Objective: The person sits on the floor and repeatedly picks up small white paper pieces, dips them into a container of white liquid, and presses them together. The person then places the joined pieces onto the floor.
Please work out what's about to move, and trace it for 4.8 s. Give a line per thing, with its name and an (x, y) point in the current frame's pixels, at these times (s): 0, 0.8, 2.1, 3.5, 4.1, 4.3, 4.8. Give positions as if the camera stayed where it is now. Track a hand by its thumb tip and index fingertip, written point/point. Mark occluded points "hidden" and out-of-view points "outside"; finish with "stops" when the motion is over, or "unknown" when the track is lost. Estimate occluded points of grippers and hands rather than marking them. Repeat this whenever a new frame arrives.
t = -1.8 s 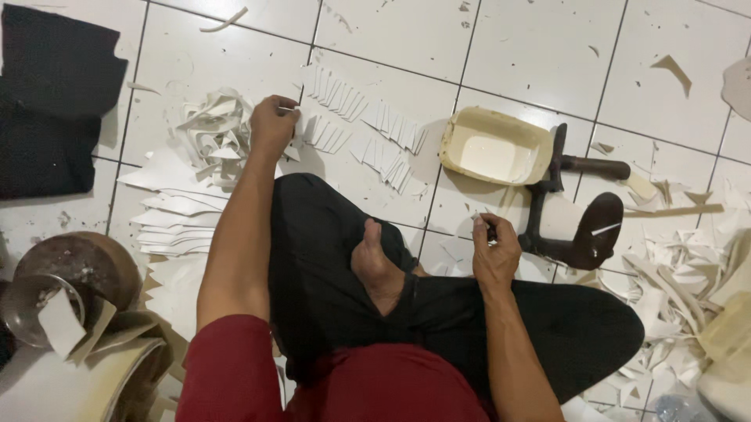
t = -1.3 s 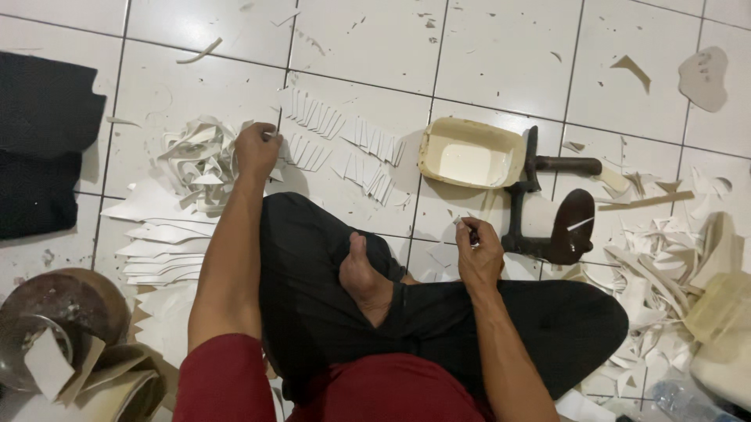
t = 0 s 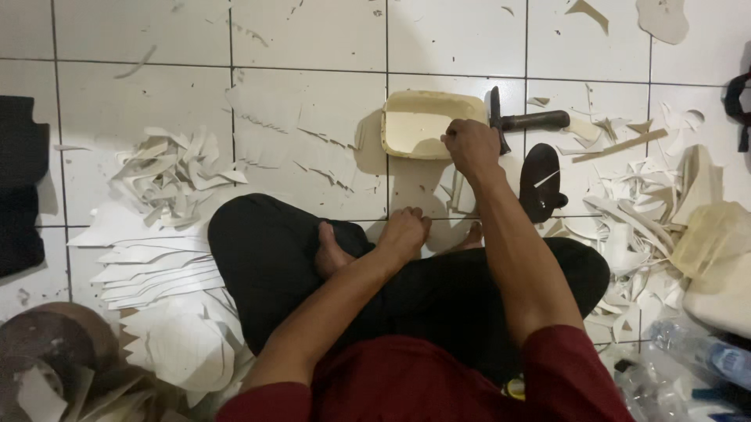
small glue sponge: (445, 137) (453, 137) (426, 202) (409, 206) (427, 187) (421, 192) (424, 193)
small white paper piece: hidden (420, 219) (408, 189) (405, 199) (412, 201) (410, 202) (381, 173)
left hand: (419, 233)/(422, 225) (423, 226)/(421, 214) (405, 193)/(403, 171) (403, 194)/(406, 181) (405, 196)/(409, 183) (404, 196)/(408, 183) (376, 180)/(380, 165)
right hand: (446, 137)/(449, 135) (453, 137)/(456, 133) (427, 204)/(430, 200) (415, 206)/(412, 204) (430, 187)/(431, 185) (422, 193)/(423, 189) (429, 196)/(430, 191)

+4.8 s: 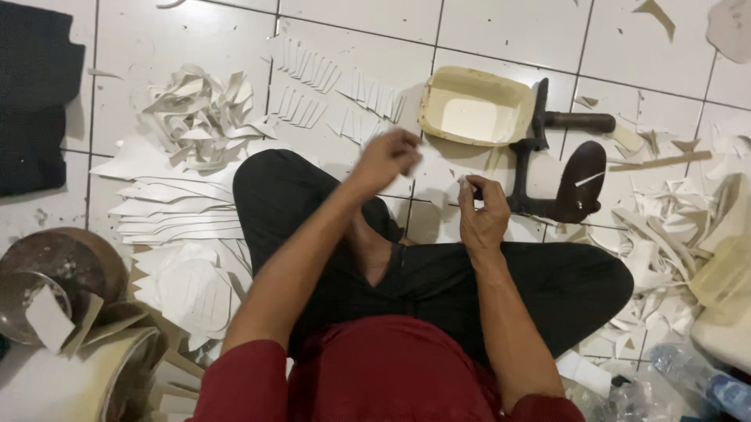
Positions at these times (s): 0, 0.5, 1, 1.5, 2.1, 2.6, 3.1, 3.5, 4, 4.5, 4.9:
small glue sponge: (462, 179) (456, 177) (477, 169) (485, 119) (482, 127) (501, 134) (493, 179) (477, 190) (469, 192) (452, 191) (441, 201)
small white paper piece: (420, 152) (267, 95) hidden hidden hidden hidden hidden hidden hidden hidden hidden
small white paper piece: hidden hidden hidden hidden hidden (456, 205) (441, 180) (442, 184) (443, 178) (438, 184) (438, 184)
left hand: (414, 159)/(420, 143) (259, 88)/(262, 78) (283, 89)/(281, 84) (451, 220)/(464, 208) (437, 214)/(442, 205) (444, 214)/(447, 205) (437, 187)/(434, 162) (434, 174)/(428, 165) (436, 174)/(433, 160) (435, 179)/(436, 167) (433, 180)/(437, 170)
right hand: (467, 182)/(469, 177) (461, 181)/(462, 177) (480, 174)/(482, 170) (488, 117)/(489, 118) (486, 124)/(486, 124) (502, 134)/(507, 133) (495, 180)/(499, 176) (480, 194)/(484, 189) (472, 195)/(474, 192) (455, 192)/(457, 189) (442, 200)/(443, 198)

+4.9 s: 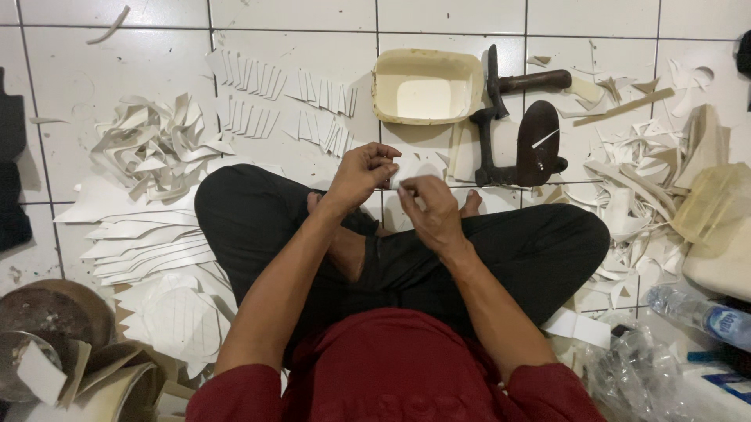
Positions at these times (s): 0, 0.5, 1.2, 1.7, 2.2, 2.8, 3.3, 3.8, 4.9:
small glue sponge: (399, 188) (418, 166) (395, 193) (400, 181) (398, 179) (446, 155) (470, 153) (459, 156) (446, 151)
small white paper piece: (399, 171) (404, 176) (394, 178) (262, 104) (212, 112) hidden hidden hidden hidden
left hand: (393, 168)/(396, 156) (397, 173)/(401, 161) (396, 171)/(398, 159) (256, 104)/(254, 88) (200, 100)/(203, 98) (260, 102)/(255, 100) (422, 222)/(424, 207) (421, 224)/(430, 211) (401, 183)/(403, 174)
right hand: (400, 186)/(401, 184) (422, 165)/(424, 164) (394, 194)/(396, 191) (403, 183)/(404, 179) (400, 180)/(402, 177) (452, 158)/(453, 156) (475, 155)/(477, 153) (466, 159)/(467, 157) (452, 152)/(454, 149)

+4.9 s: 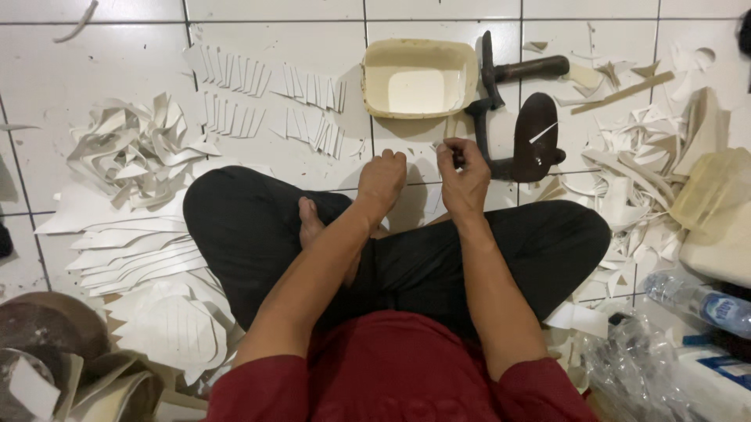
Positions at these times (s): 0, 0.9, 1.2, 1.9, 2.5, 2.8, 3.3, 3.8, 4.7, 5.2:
small glue sponge: (438, 145) (430, 93) (438, 89) (432, 146) (413, 168) (408, 168) (399, 179) (397, 177) (417, 158) (403, 158)
small white paper piece: hidden (405, 178) (408, 187) (393, 158) (397, 155) (397, 158) (399, 162) (399, 163) (324, 123) (189, 114)
left hand: (393, 177)/(394, 168) (387, 194)/(396, 183) (394, 188)/(403, 181) (387, 151)/(383, 142) (388, 153)/(389, 137) (390, 156)/(393, 140) (392, 159)/(396, 144) (393, 162)/(396, 146) (323, 123)/(322, 105) (177, 105)/(177, 100)
right hand: (444, 146)/(446, 143) (435, 88)/(433, 89) (438, 93)/(444, 90) (433, 146)/(437, 139) (417, 171)/(419, 167) (413, 169)/(414, 166) (399, 180)/(399, 177) (399, 179)/(400, 176) (420, 161)/(421, 155) (408, 162)/(410, 156)

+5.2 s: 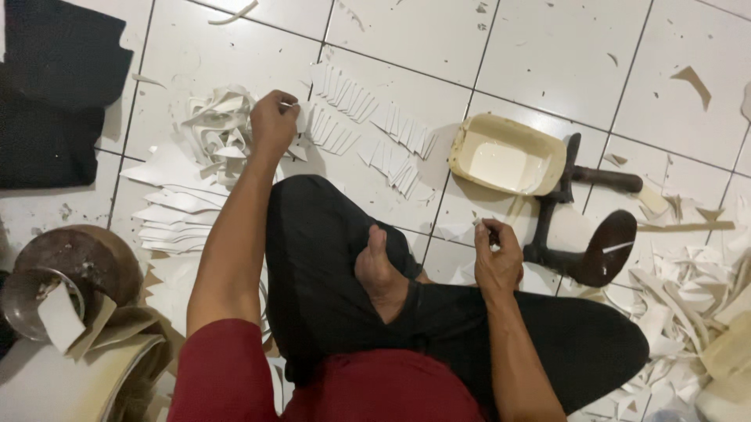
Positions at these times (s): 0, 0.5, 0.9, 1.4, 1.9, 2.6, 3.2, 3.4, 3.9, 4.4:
small glue sponge: (479, 222) (468, 216) (464, 213) (462, 211) (467, 218) (492, 243) (522, 170) (511, 167) (523, 167) (474, 229)
small white paper piece: hidden hidden hidden outside (409, 135) (457, 227) (451, 221) (450, 220) (452, 214) (462, 217)
left hand: (294, 107)/(296, 103) (305, 55)/(305, 47) outside/(324, 0) (325, 10)/(329, 5) (412, 136)/(403, 120) (452, 217)/(459, 204) (449, 219)/(449, 205) (448, 217)/(451, 205) (450, 211)/(453, 198) (454, 213)/(463, 201)
right hand: (483, 227)/(484, 222) (472, 221)/(473, 216) (467, 215)/(468, 213) (465, 213)/(465, 210) (472, 219)/(474, 216) (496, 246)/(497, 242) (524, 169)/(527, 169) (518, 165)/(517, 164) (527, 168)/(529, 165) (476, 230)/(477, 227)

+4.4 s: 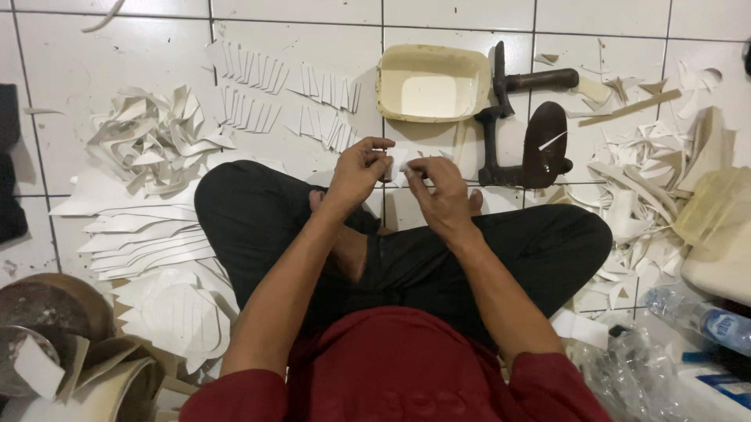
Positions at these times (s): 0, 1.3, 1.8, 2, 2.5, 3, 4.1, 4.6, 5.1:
small glue sponge: (405, 168) (393, 184) (417, 154) (412, 158) (401, 155) (402, 153) (448, 95) (439, 105) (449, 112)
small white paper piece: (398, 162) (396, 167) (403, 168) (341, 130) (204, 58) (229, 55) hidden hidden hidden
small white paper piece: hidden hidden hidden hidden hidden hidden hidden (407, 182) (408, 162)
left hand: (387, 159)/(393, 145) (390, 164)/(396, 150) (390, 166)/(392, 150) (340, 127)/(338, 111) (186, 54)/(187, 48) (223, 56)/(218, 44) (403, 184)/(411, 170) (408, 180)/(405, 172) (409, 165)/(405, 156)
right hand: (407, 168)/(407, 165) (394, 186)/(395, 183) (419, 154)/(422, 150) (416, 157)/(420, 154) (404, 157)/(405, 154) (404, 154)/(407, 151) (453, 97)/(455, 94) (446, 99)/(446, 103) (451, 113)/(455, 109)

